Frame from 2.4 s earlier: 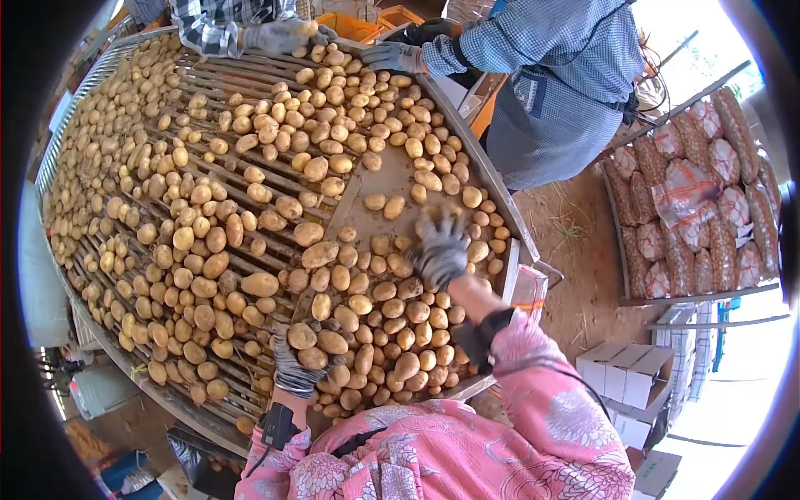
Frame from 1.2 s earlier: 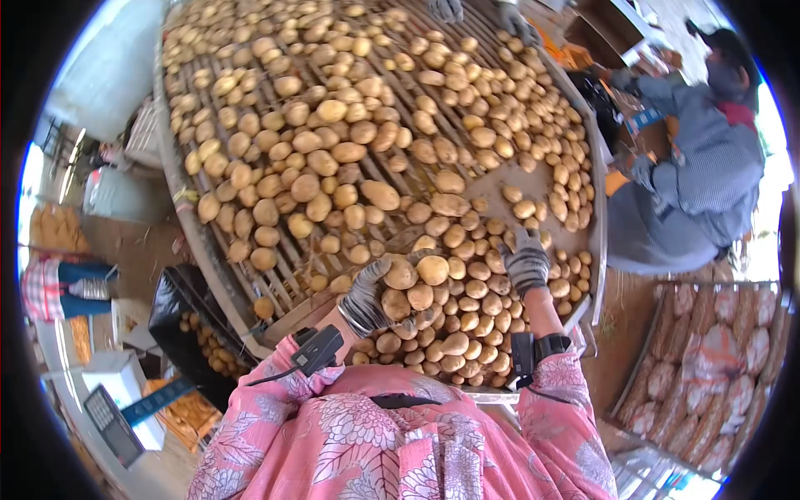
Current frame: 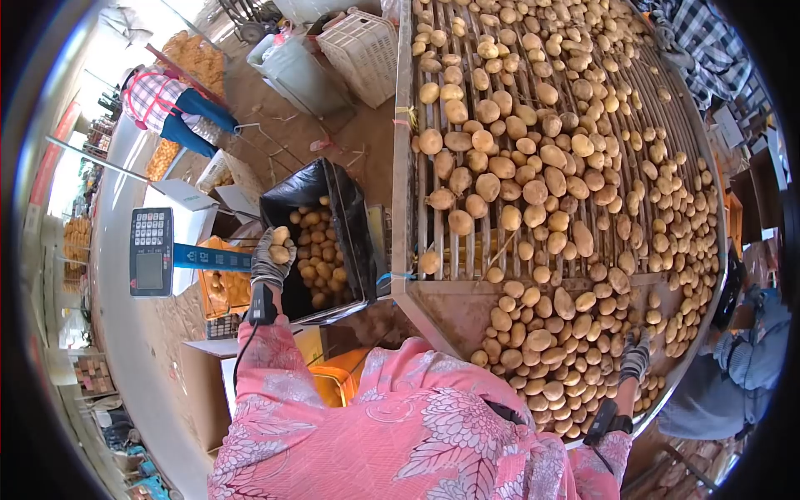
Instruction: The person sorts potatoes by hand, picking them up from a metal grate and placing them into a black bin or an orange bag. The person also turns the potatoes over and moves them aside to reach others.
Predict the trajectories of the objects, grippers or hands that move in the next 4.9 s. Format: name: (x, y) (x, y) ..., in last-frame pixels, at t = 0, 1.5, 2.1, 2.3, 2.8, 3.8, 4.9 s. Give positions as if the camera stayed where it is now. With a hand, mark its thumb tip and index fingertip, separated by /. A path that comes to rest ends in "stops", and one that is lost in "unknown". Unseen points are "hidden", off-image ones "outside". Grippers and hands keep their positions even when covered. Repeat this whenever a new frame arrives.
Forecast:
round tan potato: hidden (494, 287) (530, 299) (529, 297) (553, 299) hidden hidden
left hand: (272, 228)/(279, 229) (496, 283)/(501, 284) (531, 314)/(534, 313) (531, 314)/(529, 310) (555, 323)/(566, 288) (310, 228)/(302, 216) (546, 314)/(540, 305)
right hand: (631, 335)/(646, 329) (636, 380)/(646, 374) (630, 367)/(641, 358) (632, 369)/(643, 360) (634, 365)/(638, 357) (632, 364)/(648, 359) (592, 399)/(604, 393)

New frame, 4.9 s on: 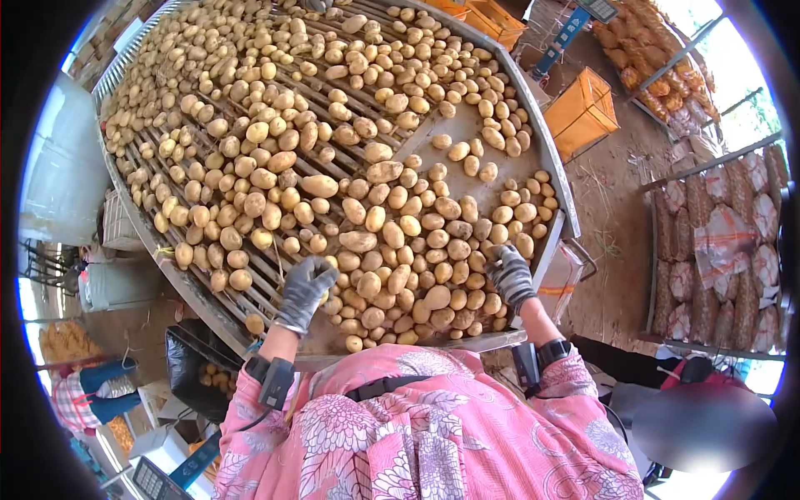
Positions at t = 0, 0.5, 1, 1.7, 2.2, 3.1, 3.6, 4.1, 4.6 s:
small yellow-green potato: (329, 265) (343, 271) (300, 295) (306, 291) (311, 288) (274, 386) (385, 376) (504, 388) (517, 374)
pair of large oblong brown potatoes: hidden hidden (419, 247) (388, 274) (415, 266) (417, 267) (458, 298) (539, 337) (521, 345)
left hand: (335, 270)/(330, 268) (347, 262)/(343, 234) (309, 272)/(309, 258) (376, 282)/(366, 259) (271, 259)/(314, 260) (256, 374)/(264, 371) (382, 347)/(398, 342) (497, 343)/(524, 358) (511, 330)/(534, 321)
right hand: (484, 263)/(491, 247) (464, 300)/(461, 275) (424, 252)/(423, 233) (397, 265)/(368, 250) (426, 255)/(406, 238) (416, 263)/(411, 249) (510, 273)/(456, 260) (566, 332)/(541, 301) (517, 365)/(534, 329)

